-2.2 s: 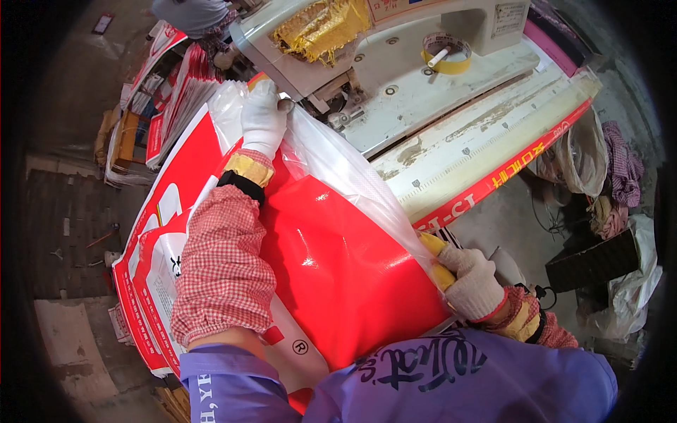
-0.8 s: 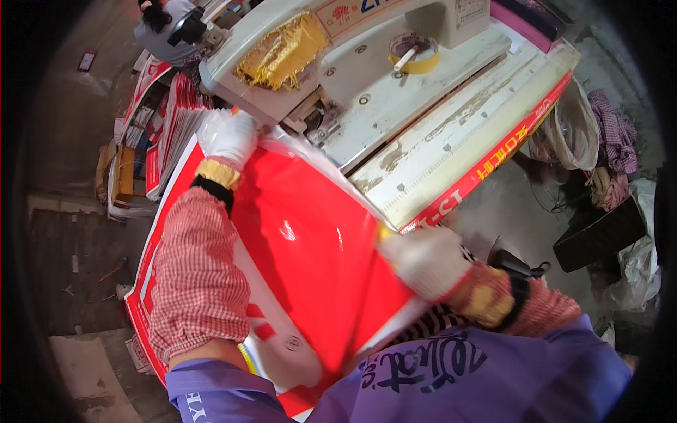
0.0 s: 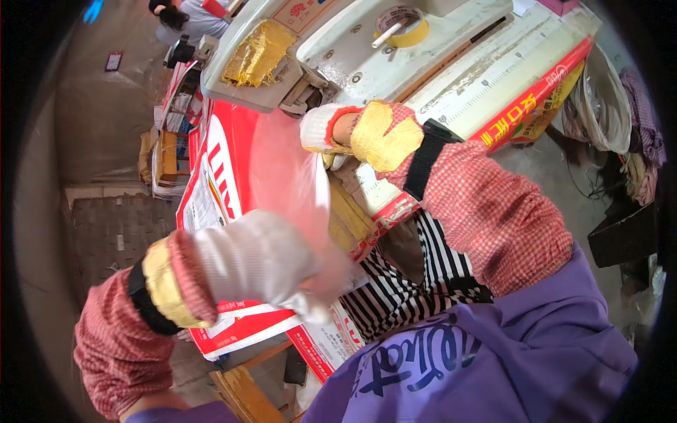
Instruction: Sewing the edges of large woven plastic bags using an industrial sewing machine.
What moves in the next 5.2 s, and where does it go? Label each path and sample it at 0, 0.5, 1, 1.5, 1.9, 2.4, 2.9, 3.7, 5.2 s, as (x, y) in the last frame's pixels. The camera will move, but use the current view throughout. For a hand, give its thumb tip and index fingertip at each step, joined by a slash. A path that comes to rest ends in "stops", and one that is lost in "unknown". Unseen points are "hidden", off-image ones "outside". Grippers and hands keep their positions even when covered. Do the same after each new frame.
red and white LUXI woven bag: (259, 180) (246, 169) (247, 187) (256, 202) (229, 167) (238, 217) (243, 224) (229, 201) (224, 211)
left hand: (318, 315)/(283, 279) (307, 233)/(304, 168) (278, 286)/(268, 276) (358, 333)/(354, 325) (339, 279)/(318, 267) (365, 339)/(362, 340) (370, 340)/(368, 335) (277, 315)/(266, 311) (357, 254)/(352, 248)
right hand: (334, 158)/(329, 143) (328, 153)/(324, 143) (326, 148)/(324, 138) (327, 199)/(333, 197) (336, 168)/(337, 163) (367, 263)/(363, 258) (327, 168)/(344, 145) (325, 165)/(332, 164) (322, 155)/(322, 145)

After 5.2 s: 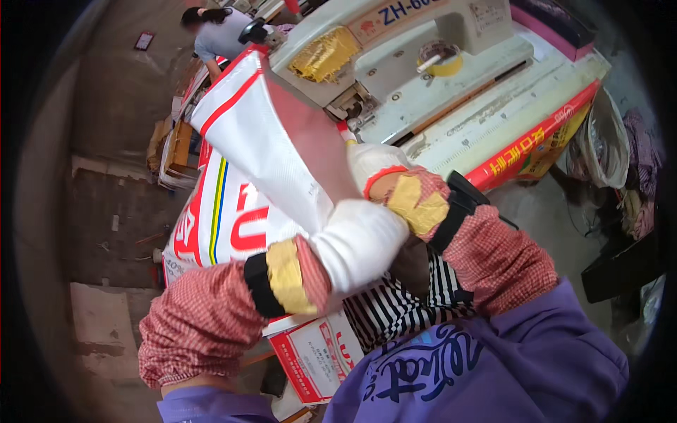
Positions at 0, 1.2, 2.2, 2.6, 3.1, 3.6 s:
red and white LUXI woven bag: (259, 190) (228, 268) (292, 351) (314, 367) (344, 353) (299, 365)
left hand: (386, 249)/(381, 243) (227, 344)/(240, 315) (383, 401)/(386, 397) (401, 410)/(405, 410) (391, 396)/(393, 397) (321, 342)/(310, 340)
right hand: (356, 160)/(355, 152) (303, 365)/(305, 348) (337, 284)/(348, 285) (339, 291)/(346, 294) (346, 300)/(347, 295) (359, 327)/(357, 329)

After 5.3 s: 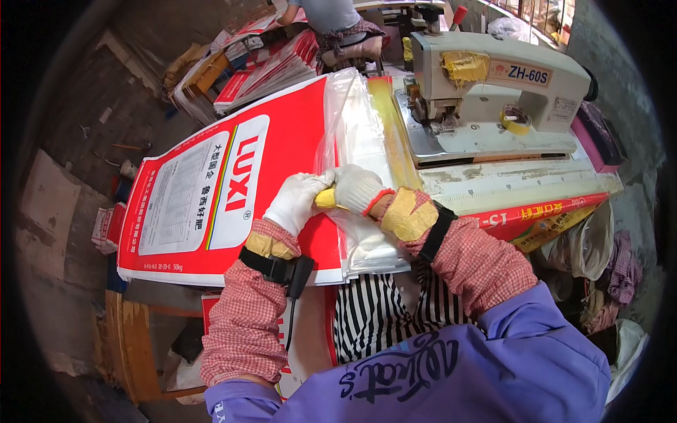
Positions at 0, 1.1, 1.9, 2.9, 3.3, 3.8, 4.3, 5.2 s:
red and white LUXI woven bag: (243, 190) (244, 200) (263, 227) (328, 188) (313, 200) (315, 208) (355, 229) (369, 211)
left hand: (332, 182)/(329, 191) (302, 350)/(307, 346) (336, 115)/(334, 114) outside outside outside (394, 111)/(393, 108) (399, 98)/(397, 98)
right hand: (318, 199)/(329, 188) (290, 172)/(287, 171) (299, 178)/(294, 167) (436, 271)/(436, 269) (451, 195)/(458, 178) (402, 209)/(405, 207) (464, 266)/(456, 258) (458, 248)/(457, 239)

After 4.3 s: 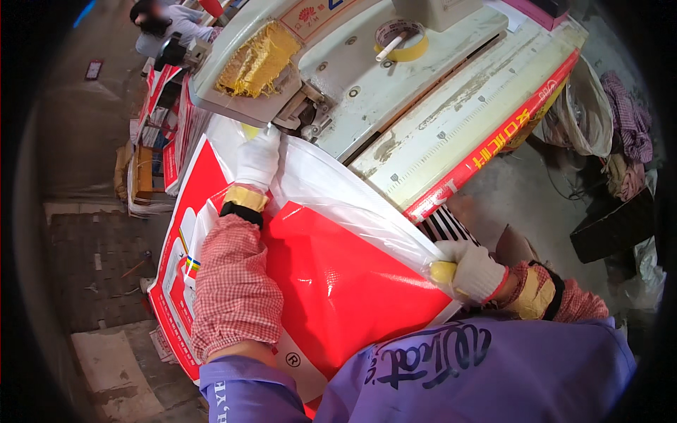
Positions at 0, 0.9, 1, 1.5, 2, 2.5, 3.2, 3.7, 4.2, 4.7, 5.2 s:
red and white LUXI woven bag: (312, 275) (310, 249) (294, 253) (300, 234) (257, 205) (242, 241) (227, 223) (237, 209) (222, 218) (232, 222) (191, 196)
left hand: (272, 133)/(271, 128) (269, 113)/(270, 112) (232, 99)/(232, 95) (270, 150)/(271, 139) (322, 303)/(291, 295) (405, 355)/(399, 350) (309, 324)/(303, 299) (321, 271)/(297, 251) (376, 305)/(378, 292) (371, 318)/(374, 306) (274, 149)/(274, 148)
right hand: (429, 269)/(417, 263) (413, 252)/(411, 236) (352, 224)/(347, 210) (321, 155)/(321, 153) (333, 165)/(323, 158) (336, 228)/(330, 222) (304, 236)/(299, 245) (321, 179)/(323, 170) (282, 222)/(265, 220) (308, 195)/(314, 183) (310, 183)/(310, 163)

